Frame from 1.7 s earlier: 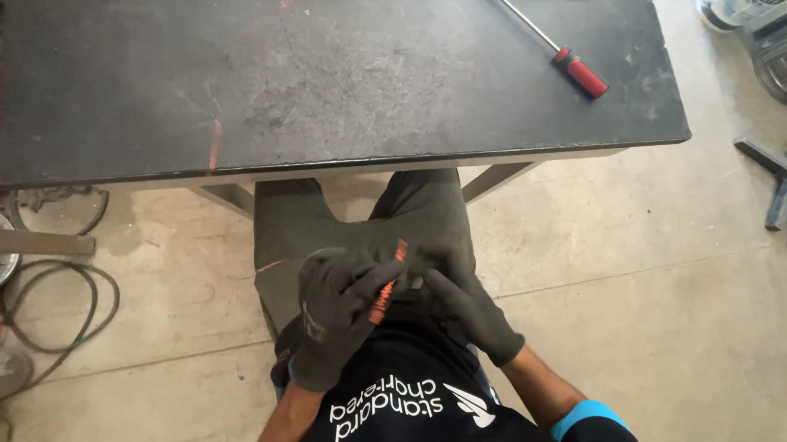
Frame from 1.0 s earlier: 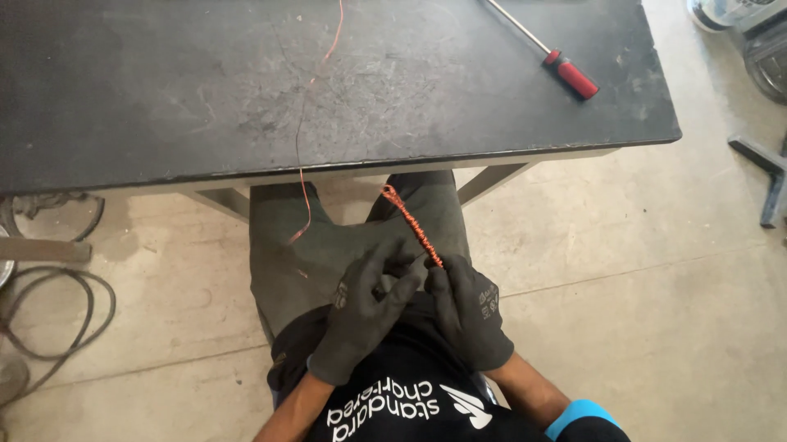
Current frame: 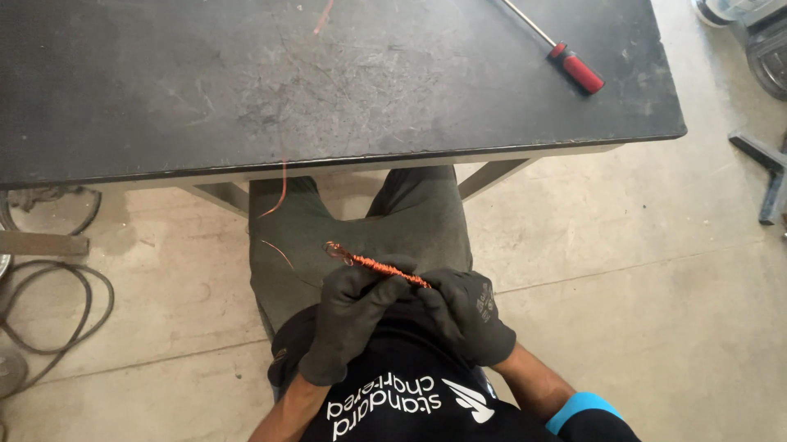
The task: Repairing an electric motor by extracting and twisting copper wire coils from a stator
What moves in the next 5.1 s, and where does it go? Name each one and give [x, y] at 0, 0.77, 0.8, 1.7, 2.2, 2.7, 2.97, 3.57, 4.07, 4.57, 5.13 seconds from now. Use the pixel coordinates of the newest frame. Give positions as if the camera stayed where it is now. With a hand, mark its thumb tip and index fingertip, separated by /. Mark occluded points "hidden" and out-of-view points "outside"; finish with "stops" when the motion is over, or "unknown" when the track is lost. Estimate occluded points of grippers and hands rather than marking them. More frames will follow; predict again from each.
twisted copper wire bundle: [380, 266] [370, 273] [373, 275] [365, 275] [360, 281] [363, 281] [359, 276] [360, 274] [360, 272] [358, 275] [353, 274]
left hand: [404, 280]/[410, 268] [397, 289]/[406, 280] [398, 290]/[406, 281] [386, 288]/[394, 279] [385, 293]/[394, 287] [384, 294]/[391, 289] [386, 290]/[393, 280] [386, 284]/[393, 278] [381, 282]/[389, 276] [379, 283]/[387, 277] [380, 289]/[390, 284]
right hand: [425, 292]/[418, 282] [421, 288]/[434, 323] [419, 289]/[440, 326] [412, 302]/[410, 291] [404, 308]/[415, 311] [412, 279]/[431, 326] [414, 299]/[413, 297] [411, 301]/[413, 298] [404, 300]/[402, 283] [397, 304]/[384, 278] [400, 296]/[367, 272]

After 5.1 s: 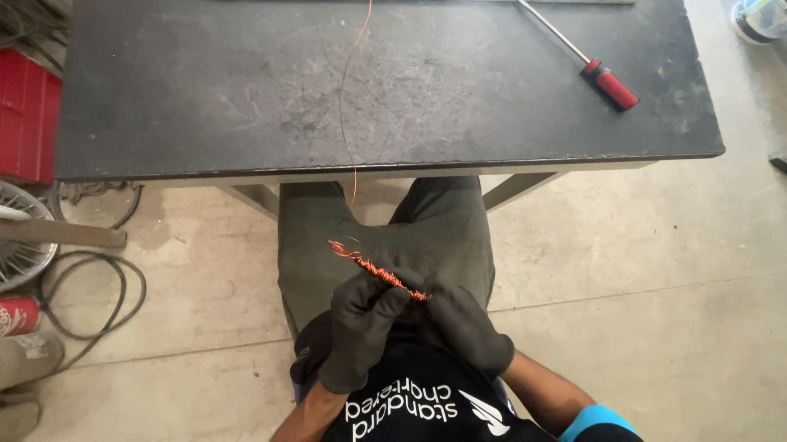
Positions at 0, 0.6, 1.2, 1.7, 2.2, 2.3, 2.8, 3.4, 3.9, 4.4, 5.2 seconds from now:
twisted copper wire bundle: [380, 273] [378, 275] [373, 267] [380, 269] [378, 268] [376, 262] [380, 269] [368, 263] [370, 265] [363, 257] [365, 237]
left hand: [407, 288]/[416, 284] [402, 285]/[410, 284] [399, 280]/[408, 275] [400, 282]/[406, 280] [402, 282]/[410, 279] [400, 280]/[409, 276] [403, 281]/[412, 277] [397, 275]/[405, 271] [399, 276]/[405, 277] [392, 265]/[405, 267] [394, 249]/[401, 243]
right hand: [424, 298]/[391, 273] [421, 294]/[396, 273] [424, 285]/[436, 316] [414, 307]/[403, 300] [422, 286]/[449, 314] [424, 280]/[441, 307] [417, 285]/[422, 299] [419, 273]/[429, 303] [410, 288]/[392, 289] [419, 267]/[437, 303] [405, 270]/[400, 254]

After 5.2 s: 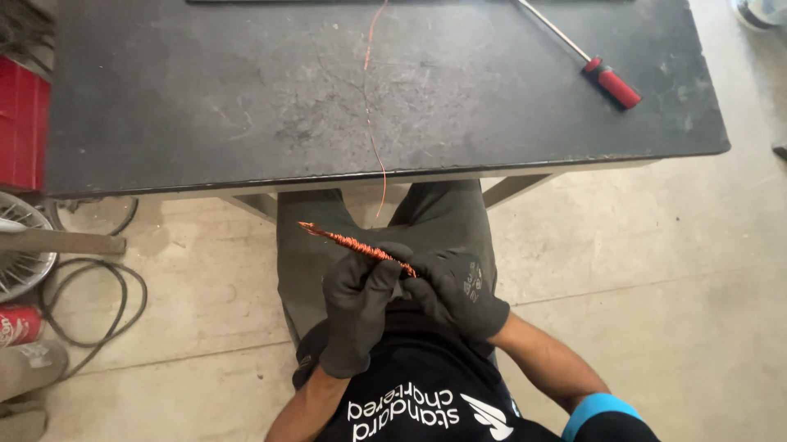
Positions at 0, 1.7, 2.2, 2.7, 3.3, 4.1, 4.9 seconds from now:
twisted copper wire bundle: [360, 247] [366, 217] [367, 199] [356, 169] [330, 149] [329, 132] [370, 127]
left hand: [391, 259]/[398, 252] [387, 224]/[402, 225] [403, 222]/[409, 221] [385, 184]/[384, 204] [362, 155]/[379, 159] [361, 140]/[372, 152] [394, 131]/[408, 138]
right hand: [402, 281]/[397, 264] [411, 255]/[408, 232] [418, 232]/[423, 254] [411, 188]/[376, 181] [388, 167]/[418, 199] [387, 158]/[369, 143] [424, 143]/[396, 156]

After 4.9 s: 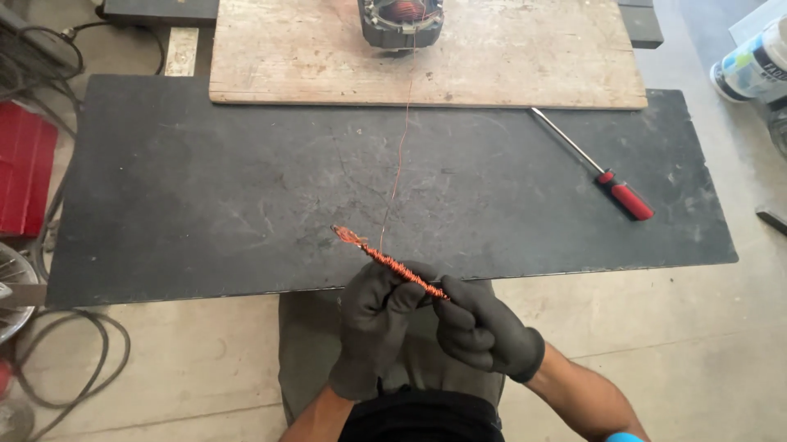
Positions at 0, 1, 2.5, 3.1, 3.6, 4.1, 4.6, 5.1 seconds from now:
twisted copper wire bundle: [391, 263] [381, 239] [403, 189] [403, 178] [404, 166] [402, 162] [399, 144] [393, 134]
left hand: [419, 280]/[431, 280] [406, 251]/[418, 254] [419, 198]/[434, 203] [426, 187]/[434, 218] [423, 172]/[435, 190] [422, 164]/[433, 183] [417, 148]/[430, 156] [404, 133]/[419, 141]
right hand: [445, 279]/[414, 285] [422, 285]/[425, 259] [464, 213]/[477, 254] [461, 209]/[460, 182] [464, 192]/[459, 208] [457, 196]/[463, 208] [455, 178]/[456, 182] [438, 178]/[445, 161]

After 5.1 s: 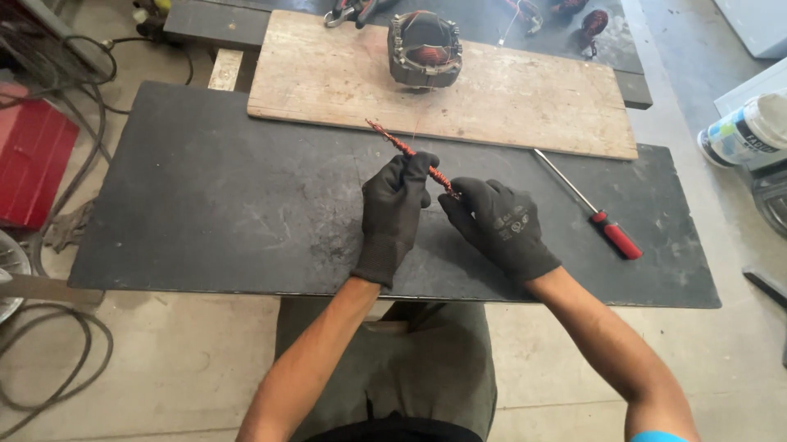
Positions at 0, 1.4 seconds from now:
twisted copper wire bundle: [414, 157] [433, 147]
left hand: [426, 157]/[437, 165] [447, 150]/[463, 161]
right hand: [450, 200]/[458, 186] [473, 193]/[484, 192]

